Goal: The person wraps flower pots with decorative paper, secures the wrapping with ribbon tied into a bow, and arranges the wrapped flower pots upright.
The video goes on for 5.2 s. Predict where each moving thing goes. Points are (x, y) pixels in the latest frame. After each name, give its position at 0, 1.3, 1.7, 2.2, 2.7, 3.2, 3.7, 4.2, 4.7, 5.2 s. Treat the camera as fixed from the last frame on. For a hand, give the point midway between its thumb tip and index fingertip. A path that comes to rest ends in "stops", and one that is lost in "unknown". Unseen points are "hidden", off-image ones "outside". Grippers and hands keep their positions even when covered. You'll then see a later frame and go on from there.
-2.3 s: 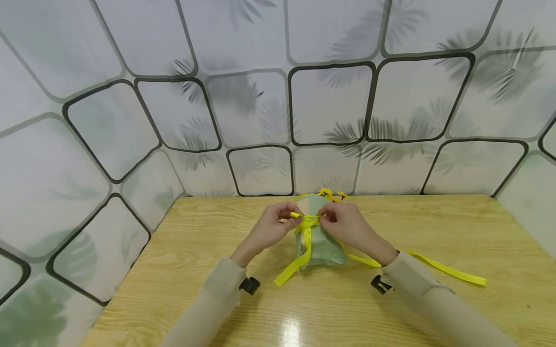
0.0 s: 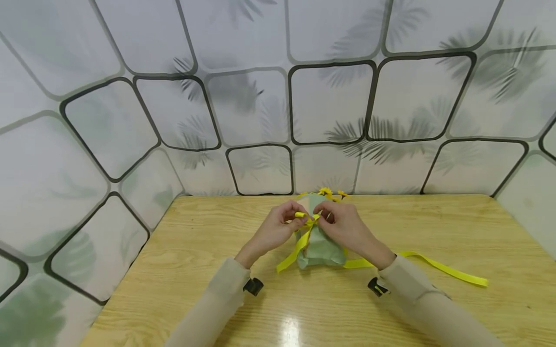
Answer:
left hand: (306, 218) (307, 220) (309, 220) (310, 220) (309, 221) (309, 229) (307, 225) stops

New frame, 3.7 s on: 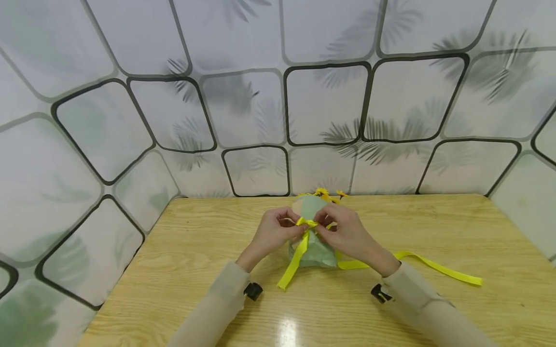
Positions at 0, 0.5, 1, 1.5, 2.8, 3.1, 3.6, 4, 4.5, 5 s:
left hand: (303, 227) (303, 225) (302, 225) (302, 226) (294, 224) (287, 224) stops
right hand: (315, 226) (312, 224) (314, 220) (310, 225) (318, 217) (325, 219) (332, 218) (332, 223) (328, 214) (339, 218)

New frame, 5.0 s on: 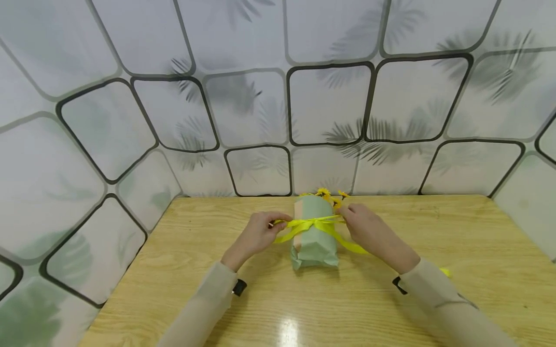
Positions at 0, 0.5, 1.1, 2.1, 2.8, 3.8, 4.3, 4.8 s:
green paper-wrapped pot of yellow flowers: (314, 230) (314, 230) (314, 230) (314, 230) (309, 230) (313, 230) (316, 204) (317, 213)
yellow ribbon: (312, 223) (311, 223) (311, 223) (311, 224) (300, 223) (307, 225) (314, 225) (314, 239)
left hand: (289, 222) (289, 223) (288, 224) (288, 237) (286, 223) (292, 236) (300, 218) (299, 227)
right hand: (341, 218) (335, 216) (335, 217) (341, 234) (327, 216) (320, 230) (326, 208) (328, 214)

